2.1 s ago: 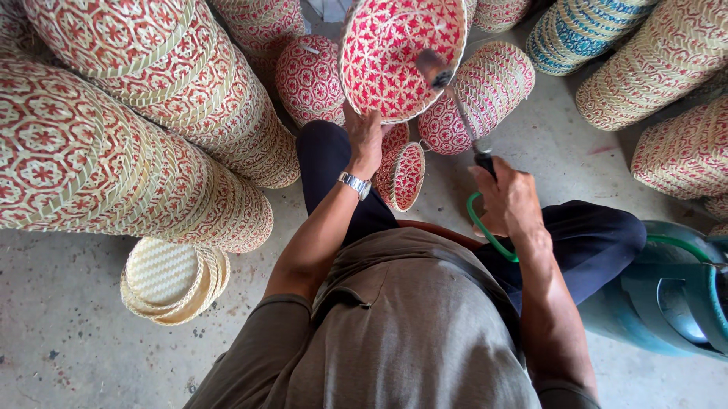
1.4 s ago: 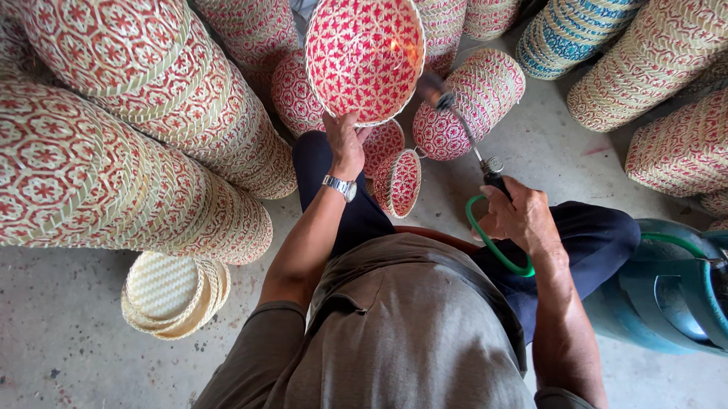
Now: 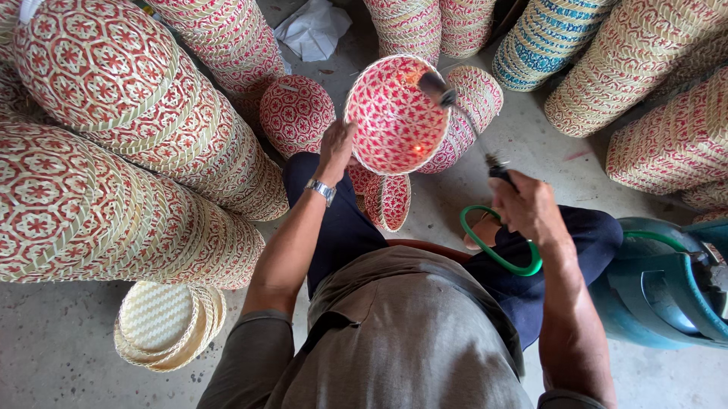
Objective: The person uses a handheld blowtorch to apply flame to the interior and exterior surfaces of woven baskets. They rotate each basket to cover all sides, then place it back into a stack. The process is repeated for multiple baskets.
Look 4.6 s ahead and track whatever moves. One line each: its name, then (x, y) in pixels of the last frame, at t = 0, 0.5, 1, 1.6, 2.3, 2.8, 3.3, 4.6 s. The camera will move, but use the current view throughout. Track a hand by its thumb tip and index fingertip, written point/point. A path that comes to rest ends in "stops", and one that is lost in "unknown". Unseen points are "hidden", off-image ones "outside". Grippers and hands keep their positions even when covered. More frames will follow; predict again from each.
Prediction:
red and cream woven dome basket: (397, 115) (386, 108) (408, 102) (439, 123) (353, 96) (361, 100) (353, 79) (358, 61)
gas blowtorch with green hose: (485, 148) (501, 153) (481, 149) (517, 94) (530, 135) (493, 153) (505, 147) (511, 147)
left hand: (354, 120)/(355, 127) (344, 89)/(340, 92) (357, 110)/(362, 113) (386, 134)/(371, 123) (348, 112)/(352, 113) (308, 88)/(315, 96) (282, 86)/(298, 74) (294, 60)/(297, 69)
right hand: (492, 182)/(496, 199) (510, 187)/(515, 210) (490, 185)/(493, 197) (496, 137)/(507, 147) (529, 172)/(530, 194) (511, 191)/(518, 210) (518, 191)/(522, 213) (523, 189)/(527, 211)

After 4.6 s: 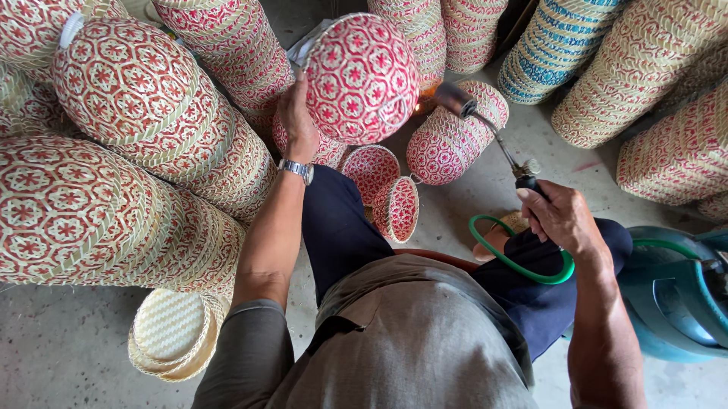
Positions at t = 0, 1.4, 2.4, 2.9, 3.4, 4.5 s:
red and cream woven dome basket: (361, 78) (371, 86) (359, 91) (386, 128) (422, 167) (455, 156)
gas blowtorch with green hose: (508, 156) (511, 159) (493, 165) hidden hidden (538, 113)
left hand: (300, 79)/(303, 87) (316, 92)/(329, 87) (327, 112)/(332, 106) (375, 126)/(381, 126) (426, 170)/(430, 163) (429, 210)/(433, 200)

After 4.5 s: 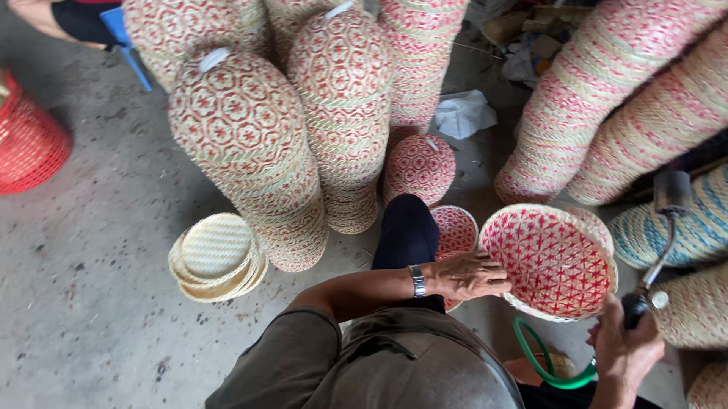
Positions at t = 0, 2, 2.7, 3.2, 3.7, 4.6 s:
red and cream woven dome basket: (548, 261) (529, 113) (512, 194) (475, 135) (482, 159) (494, 152)
gas blowtorch with green hose: (655, 270) hidden hidden (638, 244) (598, 282) (568, 273)
left hand: (496, 292)/(505, 286) (505, 141)/(501, 130) (496, 191)/(492, 182) (457, 129)/(458, 118) (441, 128)/(446, 131) (453, 141)/(459, 140)

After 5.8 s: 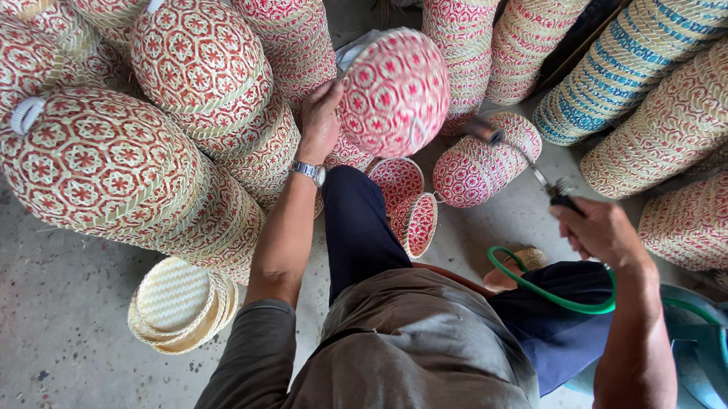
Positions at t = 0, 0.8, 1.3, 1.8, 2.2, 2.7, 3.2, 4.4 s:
red and cream woven dome basket: (394, 92) (419, 95) (465, 136) (459, 181) (411, 97) (395, 93) (329, 41) (350, 101)
gas blowtorch with green hose: (538, 174) (544, 126) (557, 109) (543, 122) (465, 188) (506, 145) (542, 146) (519, 163)
left hand: (340, 86)/(348, 83) (403, 161)/(410, 154) (470, 206)/(475, 186) (404, 164)/(395, 172) (384, 143)/(367, 126) (375, 138)/(364, 125) (312, 89)/(295, 49) (427, 223)/(433, 222)
right hand: (549, 209)/(557, 229) (544, 176)/(549, 189) (516, 154)/(537, 166) (526, 169)/(542, 174) (486, 239)/(490, 217) (505, 185)/(512, 194) (539, 184)/(538, 201) (517, 195)/(515, 209)

